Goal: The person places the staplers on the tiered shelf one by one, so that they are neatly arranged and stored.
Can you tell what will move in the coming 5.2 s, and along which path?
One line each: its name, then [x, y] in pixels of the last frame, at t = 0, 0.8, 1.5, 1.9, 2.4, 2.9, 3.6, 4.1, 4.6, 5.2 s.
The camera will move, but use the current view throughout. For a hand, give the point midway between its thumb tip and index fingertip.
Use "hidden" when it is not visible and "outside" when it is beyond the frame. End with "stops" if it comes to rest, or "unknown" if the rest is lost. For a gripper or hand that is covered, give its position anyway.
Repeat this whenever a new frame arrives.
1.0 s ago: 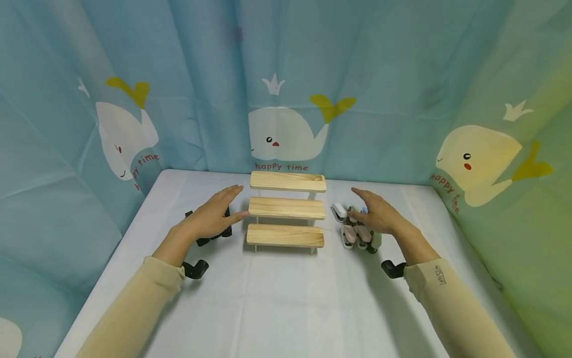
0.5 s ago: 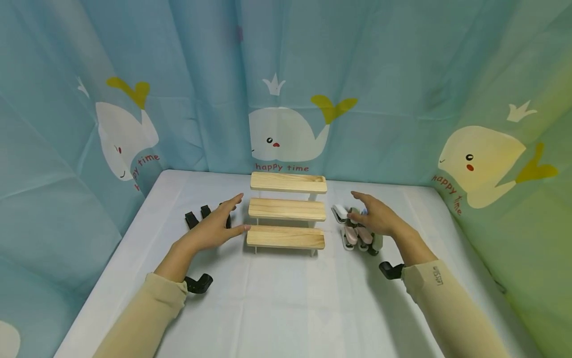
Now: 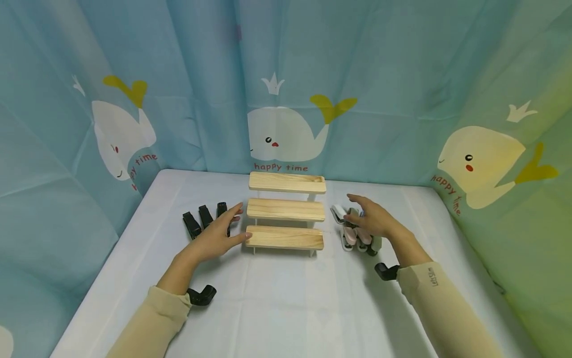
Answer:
white mini stapler: [339, 213] [339, 213] [339, 213] [338, 211] [339, 211] [339, 210] [341, 202] [340, 194] [339, 188] [337, 180]
left hand: [259, 217] [265, 230] [267, 234] stops
right hand: [357, 205] [348, 206] [347, 210] [345, 211] [345, 211] [347, 210] [347, 202] [347, 195] [345, 189] [341, 181]

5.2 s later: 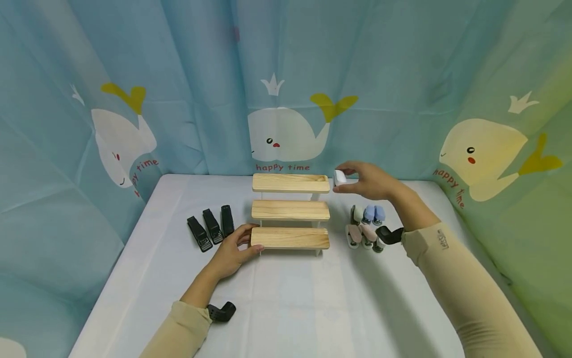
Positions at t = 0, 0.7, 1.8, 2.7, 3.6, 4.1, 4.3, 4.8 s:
white mini stapler: [340, 179] [328, 174] [308, 172] [290, 172] [277, 173] [270, 174] [267, 173] [263, 174]
right hand: [345, 179] [334, 175] [314, 173] [296, 173] [283, 175] [275, 174] [273, 174] [269, 175]

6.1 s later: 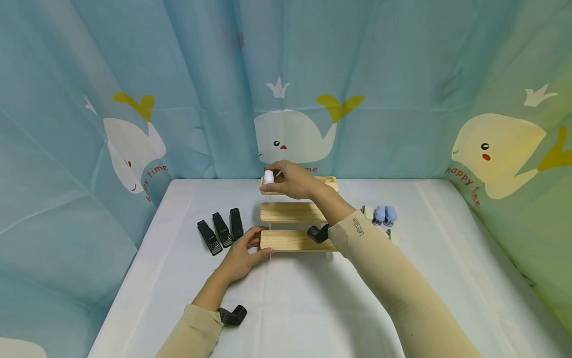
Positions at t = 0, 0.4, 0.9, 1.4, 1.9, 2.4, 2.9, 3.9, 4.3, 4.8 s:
right hand: [273, 180] [274, 179] [282, 176] [293, 174] [312, 175] [329, 175] [343, 180] [363, 201] [369, 207] [372, 212]

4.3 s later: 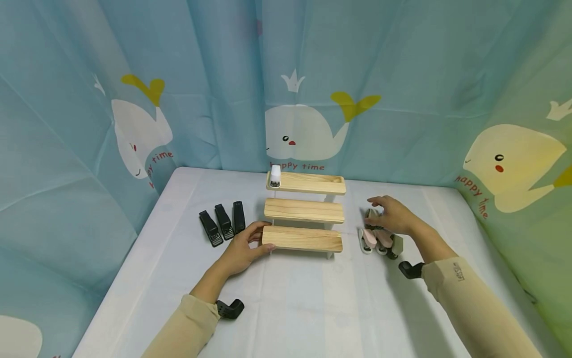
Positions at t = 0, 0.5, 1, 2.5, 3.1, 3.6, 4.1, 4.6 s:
cream mini stapler: [373, 216] [373, 216] [373, 216] [370, 215] [366, 213] [365, 212] [363, 209] [362, 203]

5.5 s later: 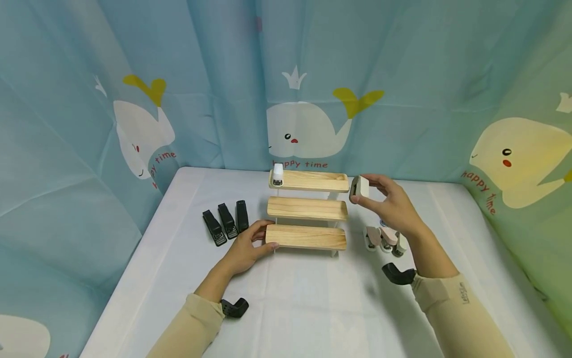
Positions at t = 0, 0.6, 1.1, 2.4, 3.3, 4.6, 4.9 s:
cream mini stapler: [360, 189] [346, 184] [335, 182] [308, 176] [299, 174] stops
right hand: [368, 187] [354, 183] [343, 181] [315, 176] [306, 173] stops

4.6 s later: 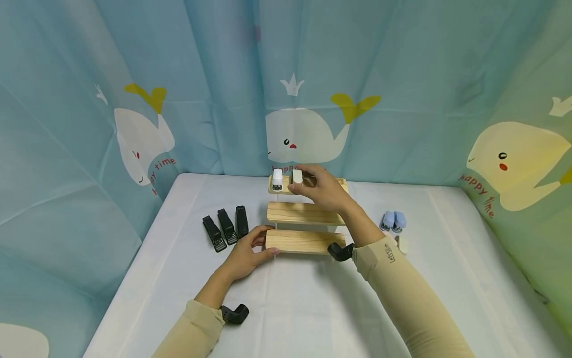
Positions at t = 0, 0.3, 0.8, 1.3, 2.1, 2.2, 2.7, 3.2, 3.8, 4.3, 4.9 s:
right hand: [304, 176] [304, 178] [308, 179] [321, 180] [344, 181] [347, 182] [356, 188] [369, 195] [383, 202] [391, 207] [396, 214]

